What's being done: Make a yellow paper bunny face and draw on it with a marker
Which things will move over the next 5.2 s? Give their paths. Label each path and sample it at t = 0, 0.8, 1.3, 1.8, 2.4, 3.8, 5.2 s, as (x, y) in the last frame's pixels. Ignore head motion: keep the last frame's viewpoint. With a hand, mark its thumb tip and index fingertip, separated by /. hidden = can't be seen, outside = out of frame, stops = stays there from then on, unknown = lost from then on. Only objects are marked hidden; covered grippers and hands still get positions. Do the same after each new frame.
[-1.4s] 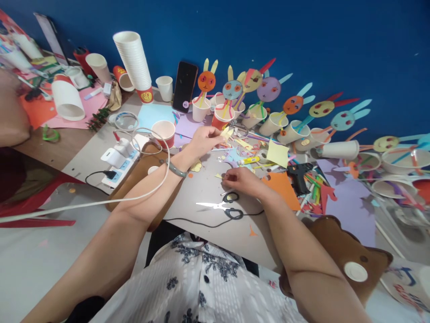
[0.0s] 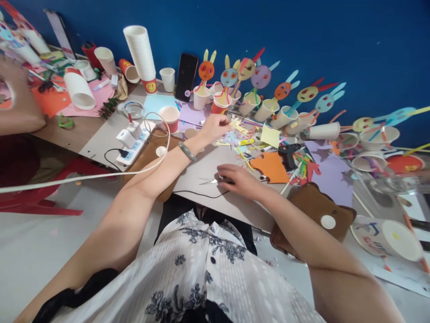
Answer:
yellow paper bunny ears: (235, 124) (222, 165) (223, 172) (222, 170) stops
red paper cup: (169, 118) (169, 118) (169, 118) (169, 118) (169, 118) (185, 112) (191, 114)
left hand: (230, 127)/(226, 131) (217, 169)/(216, 169) (216, 175)/(215, 177) (214, 175)/(213, 178) (216, 174)/(212, 181) (188, 122)/(189, 127) (191, 116)/(196, 109)
right hand: (221, 180)/(215, 175) (241, 201)/(232, 194) (237, 206)/(231, 200) (239, 218)/(234, 213) (236, 225)/(231, 222) (226, 210)/(221, 210) (231, 223)/(227, 222)

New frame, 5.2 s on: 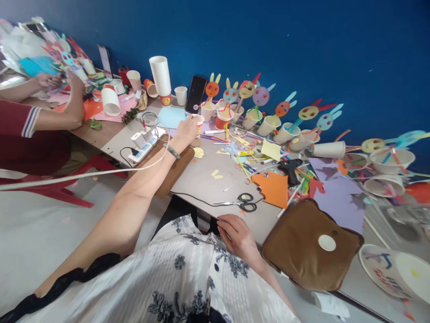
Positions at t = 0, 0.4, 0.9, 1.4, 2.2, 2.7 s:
yellow paper circle: (198, 153) (198, 153) (198, 153) (202, 154) (221, 167) (222, 176)
left hand: (196, 125)/(200, 120) (198, 146)/(201, 148) (197, 147)/(201, 148) (201, 149)/(203, 150) (218, 164)/(219, 165) (216, 173)/(221, 169)
right hand: (221, 226)/(217, 224) (218, 223)/(214, 221) (217, 222)/(213, 220) (205, 197)/(211, 181) (192, 208)/(198, 186) (209, 208)/(216, 188)

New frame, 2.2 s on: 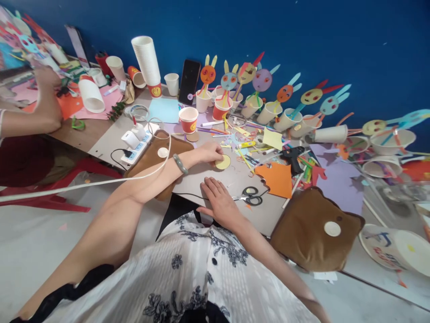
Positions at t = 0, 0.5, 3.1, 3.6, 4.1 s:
yellow paper circle: (223, 162) (224, 171) (231, 168) stops
left hand: (219, 159)/(221, 160) (218, 168)/(222, 164) (224, 197)/(226, 176) (229, 188)/(224, 178) (206, 153)/(206, 152)
right hand: (196, 208)/(201, 184) (213, 206)/(219, 185) unknown

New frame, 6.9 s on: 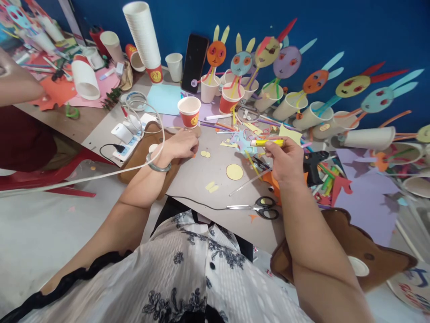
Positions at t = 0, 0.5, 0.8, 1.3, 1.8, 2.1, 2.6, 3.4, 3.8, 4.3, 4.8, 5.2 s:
small yellow paper cutout: (206, 153) (206, 153) (208, 156) (233, 146) (235, 147) (237, 149) (236, 150) hidden hidden hidden hidden hidden
yellow glue stick: (268, 143) (266, 143) (265, 144) (258, 147) (253, 145) (253, 146) (255, 147) (249, 148) (248, 150) (250, 150) (248, 151) (251, 149)
left hand: (191, 154)/(192, 155) (192, 154)/(191, 157) (208, 153)/(208, 153) (221, 152)/(227, 151) (224, 155)/(229, 156) (227, 156)/(230, 158) (227, 156)/(228, 155) (246, 152)/(236, 153) (246, 155)/(234, 159) (247, 155)/(233, 160) (248, 154)/(230, 158) (247, 152)/(237, 158)
right hand: (264, 141)/(268, 141) (262, 141)/(268, 142) (261, 141)/(266, 143) (253, 146)/(258, 144) (250, 143)/(253, 145) (257, 139)/(257, 147) (260, 136)/(261, 147) (254, 140)/(252, 151) (253, 141)/(249, 152) (256, 137)/(253, 154) (254, 138)/(248, 153) (257, 138)/(251, 152)

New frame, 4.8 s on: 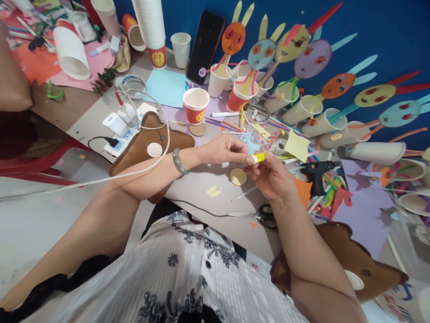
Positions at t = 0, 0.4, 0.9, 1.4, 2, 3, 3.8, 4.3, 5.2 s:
yellow glue stick: (259, 158) (263, 157) (260, 156) (265, 150) (280, 146) (238, 148) (238, 145) (237, 140) (249, 140)
black-handled scissors: (255, 214) (255, 214) (255, 214) (255, 214) (255, 214) hidden (257, 213) (271, 220) (269, 161)
left hand: (263, 164)/(238, 163) (264, 162)/(247, 165) (269, 157)/(245, 168) (263, 141)/(248, 153) (254, 126)/(235, 140) (244, 144)/(241, 153) (243, 140)/(238, 152) (241, 133)/(237, 144) (249, 146)/(254, 142)
right hand: (268, 145)/(258, 160) (273, 145)/(262, 159) (270, 152)/(258, 161) (271, 154)/(269, 155) (281, 150)/(281, 153) unknown

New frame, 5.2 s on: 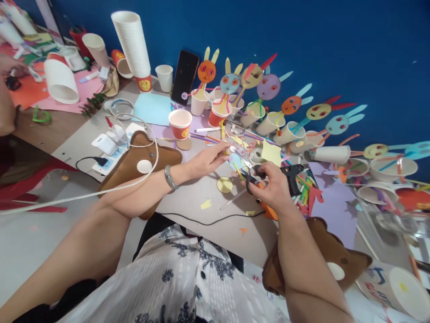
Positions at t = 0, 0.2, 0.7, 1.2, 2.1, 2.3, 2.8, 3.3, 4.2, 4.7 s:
left hand: (229, 157)/(233, 153) (226, 160)/(236, 152) (227, 161)/(234, 154) (224, 161)/(229, 162) (228, 159)/(232, 155) (227, 158)/(235, 154) (226, 157)/(233, 156) (228, 158)/(232, 159) (229, 157)/(235, 153) (229, 159)/(234, 153)

